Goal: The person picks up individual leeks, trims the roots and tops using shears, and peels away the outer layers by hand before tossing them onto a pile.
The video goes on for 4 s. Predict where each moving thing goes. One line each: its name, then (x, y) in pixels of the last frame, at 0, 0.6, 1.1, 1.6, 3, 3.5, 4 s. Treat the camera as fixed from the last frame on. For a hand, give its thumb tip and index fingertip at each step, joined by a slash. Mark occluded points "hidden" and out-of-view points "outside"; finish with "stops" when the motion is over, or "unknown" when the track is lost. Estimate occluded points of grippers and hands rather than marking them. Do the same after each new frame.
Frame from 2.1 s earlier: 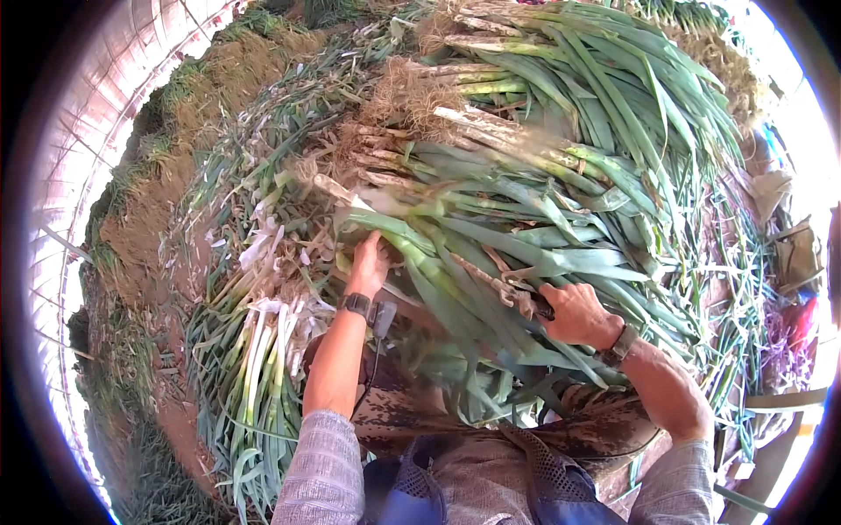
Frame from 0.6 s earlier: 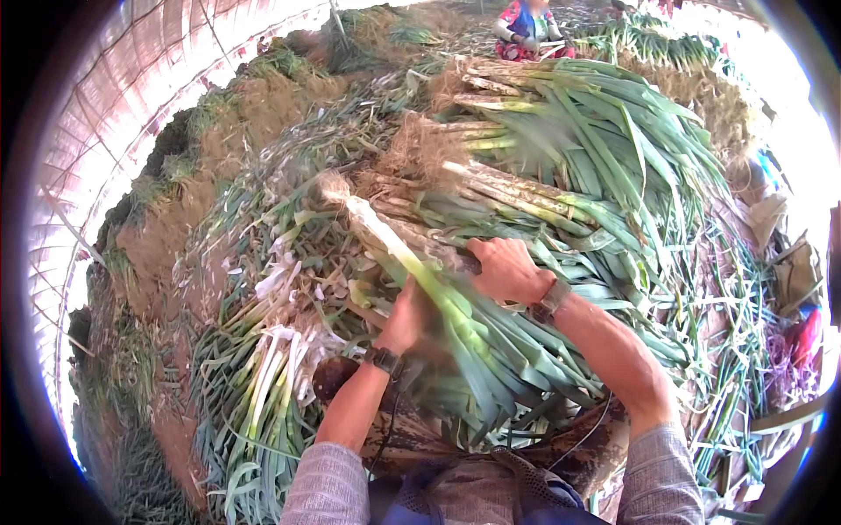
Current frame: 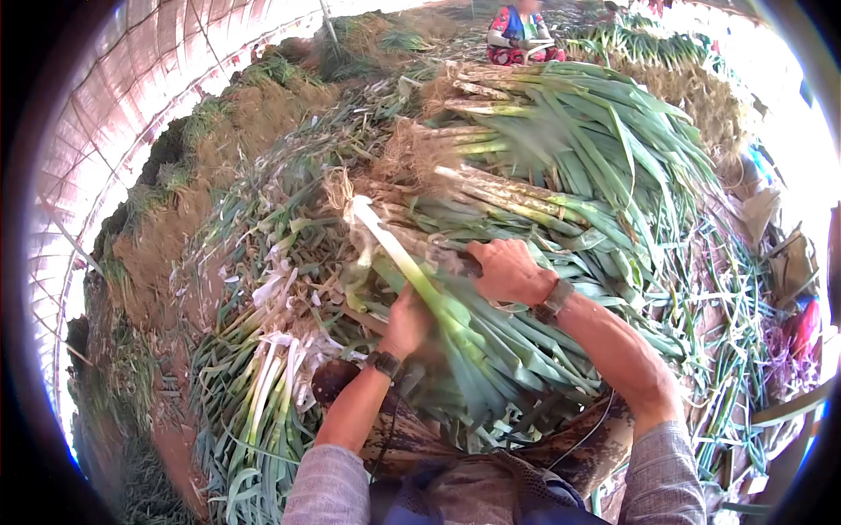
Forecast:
dirt-covered trimming tool with black handle: (440, 256) (479, 275) (478, 321) (477, 318) (494, 329) (488, 312) (486, 317)
leek with curved white stem: (428, 291) (413, 290) (410, 285) (420, 283) (416, 282) (439, 286) (434, 292)
left hand: (409, 277)/(431, 272) (391, 261)/(413, 269) (387, 249)/(397, 250) (389, 248)/(401, 248) (402, 249)/(407, 246) (432, 269)/(435, 265) (421, 266)/(423, 256)
right hand: (476, 271)/(480, 255) (516, 297)/(521, 283) (527, 337)/(525, 320) (519, 333)/(517, 316) (533, 345)/(536, 331) (524, 331)/(526, 315) (524, 337)/(526, 323)

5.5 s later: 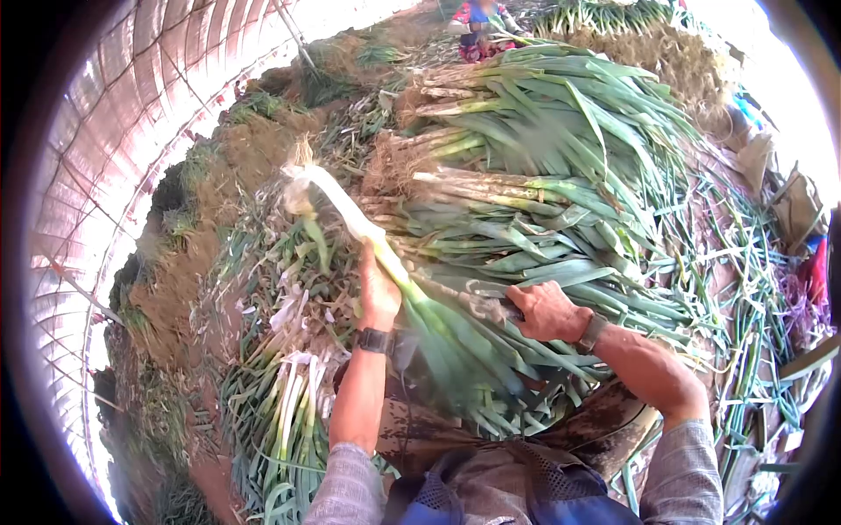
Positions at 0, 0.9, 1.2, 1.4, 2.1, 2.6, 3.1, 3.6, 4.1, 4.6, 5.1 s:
dirt-covered trimming tool with black handle: (473, 303) (479, 259) (484, 247) (485, 252) (505, 306) (515, 319) (486, 325) (496, 319) (529, 323) (508, 320) (498, 318)
leek with curved white stem: (405, 282) (421, 298) (424, 302) (423, 304) (355, 275) (196, 317) (284, 443) stops
pair of leeks: hidden hidden hidden hidden hidden hidden hidden (429, 279) (422, 271) (441, 302) (447, 305)
left hand: (369, 237)/(382, 233) (392, 247)/(415, 248) (393, 240)/(423, 259) (391, 239)/(419, 267) (283, 198)/(330, 213) (197, 285)/(200, 290) (400, 293)/(404, 297) (391, 259)/(405, 262) (382, 249)/(401, 239) (398, 276)/(402, 279) (405, 289)/(416, 289)
right hand: (517, 311)/(517, 296) (521, 290)/(518, 262) (525, 281)/(527, 262) (528, 278)/(531, 260) (546, 313)/(542, 300) (547, 329)/(552, 320) (518, 333)/(523, 324) (525, 334)/(526, 320) (555, 343)/(555, 329) (544, 328)/(547, 318) (533, 326)/(536, 313)

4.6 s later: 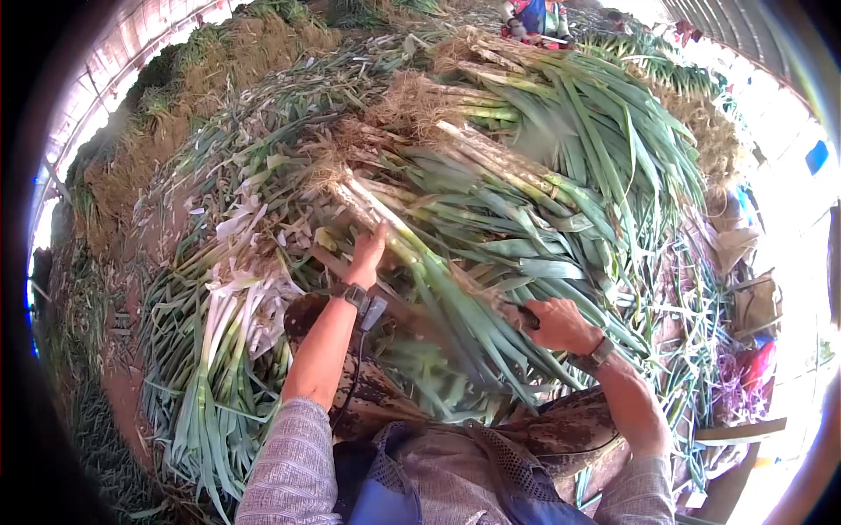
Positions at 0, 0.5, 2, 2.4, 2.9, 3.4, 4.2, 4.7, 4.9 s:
dirt-covered trimming tool with black handle: (493, 301) (481, 295) (427, 270) (449, 283) (489, 308) (482, 311) (480, 304) (470, 295) (483, 306)
pair of leeks: (420, 260) (428, 265) (426, 278) (429, 279) (431, 283) (434, 282) (434, 286) stops
left hand: (386, 218)/(385, 223) (391, 234)/(399, 238) (407, 281)/(406, 275) (405, 273)/(414, 269) (398, 265)/(409, 262) (396, 265)/(415, 264) (418, 268)/(422, 270) (421, 274)/(421, 272) (413, 273)/(413, 271)
right hand: (528, 320)/(531, 311) (516, 314)/(519, 303) (455, 283)/(462, 277) (482, 296)/(485, 288) (516, 323)/(522, 313) (512, 325)/(516, 315) (506, 318)/(510, 308) (494, 311)/(500, 298) (520, 323)/(519, 312)

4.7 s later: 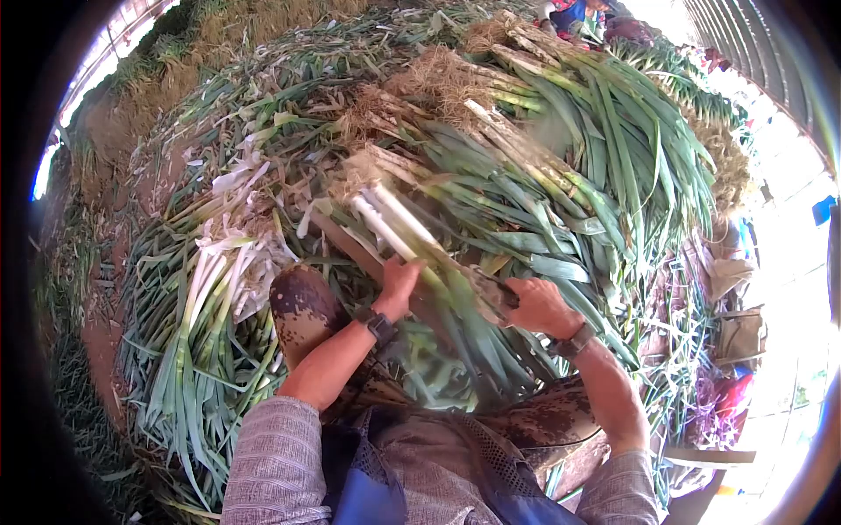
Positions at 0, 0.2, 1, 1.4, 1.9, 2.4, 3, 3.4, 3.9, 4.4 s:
dirt-covered trimming tool with black handle: (478, 283) (489, 297) (512, 311) (499, 293) (497, 302) (483, 270) (493, 290) (484, 281) (468, 253) (468, 258)
left hand: (428, 254)/(427, 252) (418, 252)/(418, 250) (409, 221)/(410, 221) (410, 220)/(418, 218) (408, 220)/(416, 220) (412, 225)/(424, 227) (416, 233)/(420, 231) (423, 227)/(425, 228) (427, 222)/(428, 219) (413, 220)/(417, 226)
right hand: (501, 304)/(508, 291) (525, 319)/(524, 307) (540, 329)/(543, 319) (522, 308)/(529, 303) (531, 317)/(534, 312) (504, 290)/(512, 280) (518, 308)/(522, 297) (508, 296)/(508, 279) (487, 266)/(490, 252) (488, 271)/(490, 258)

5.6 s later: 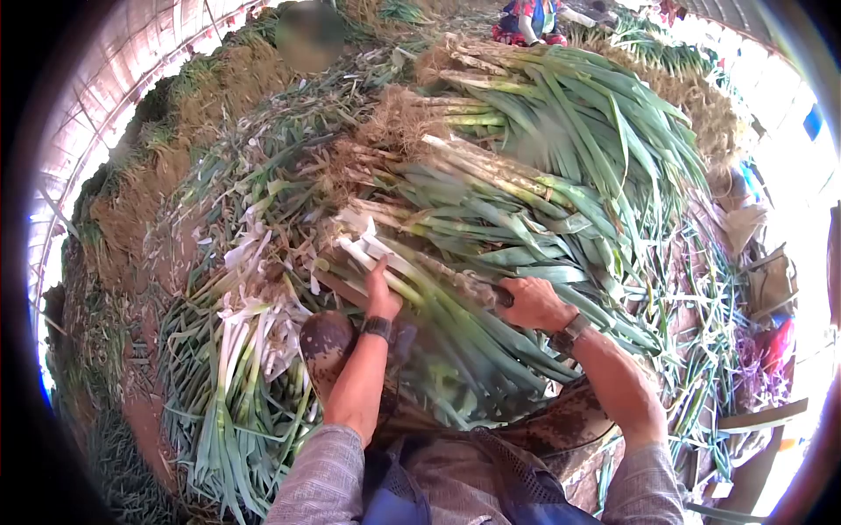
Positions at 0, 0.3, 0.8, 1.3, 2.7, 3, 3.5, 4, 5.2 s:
dirt-covered trimming tool with black handle: (465, 285) (464, 277) (456, 273) (489, 303) (489, 314) (480, 308) (488, 331) (506, 287) (563, 254)
pair of leeks: (423, 294) (439, 299) (437, 295) (437, 304) (440, 303) (442, 312) (451, 319) (213, 234) (214, 372)
left hand: (383, 250)/(390, 248) (395, 252)/(407, 247) (400, 255)/(413, 251) (376, 252)/(408, 240) (388, 258)/(390, 248) (383, 252)/(395, 246) (393, 266)/(401, 262) (107, 166)/(116, 161) (488, 182)/(491, 160)
right hand: (500, 301)/(501, 286) (493, 294)/(496, 278) (487, 288)/(487, 271) (512, 313)/(516, 300) (514, 330)/(516, 318) (502, 319)/(506, 305) (512, 336)/(515, 327) (527, 311)/(534, 303) (577, 291)/(587, 288)

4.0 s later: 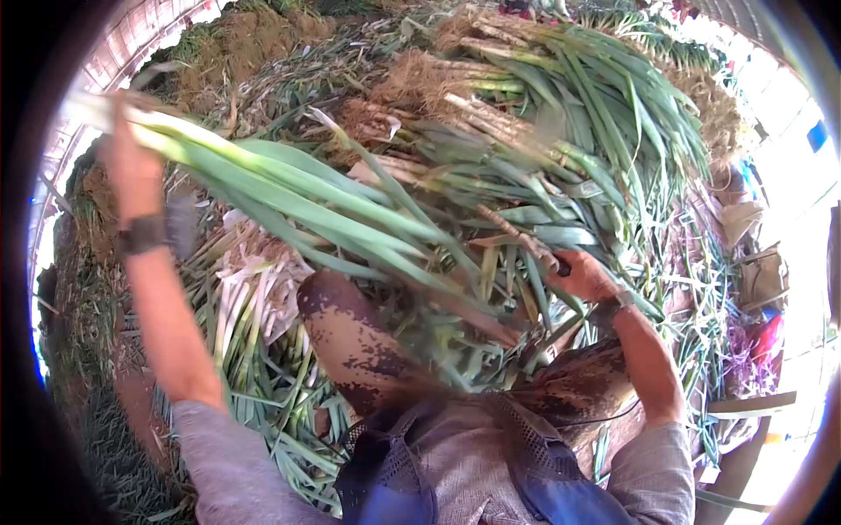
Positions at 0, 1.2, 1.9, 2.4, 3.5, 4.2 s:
dirt-covered trimming tool with black handle: (526, 241) (580, 214) (598, 216) (590, 213) (581, 266) (508, 328)
pair of leeks: (236, 164) (209, 338) stops
bunch of unpeeled leeks: (532, 144) (533, 137) (536, 164) (537, 154) (512, 194) (490, 202)
left hand: (120, 97)/(129, 95) (510, 141)/(515, 121) (513, 172)/(513, 160) (527, 169)/(526, 153) (423, 182)/(452, 167) (391, 219)/(392, 229)
right hand: (547, 266)/(551, 259) (593, 250)/(601, 248) (609, 256)/(614, 251) (605, 255)/(609, 247) (598, 296)/(594, 283) (538, 347)/(542, 330)

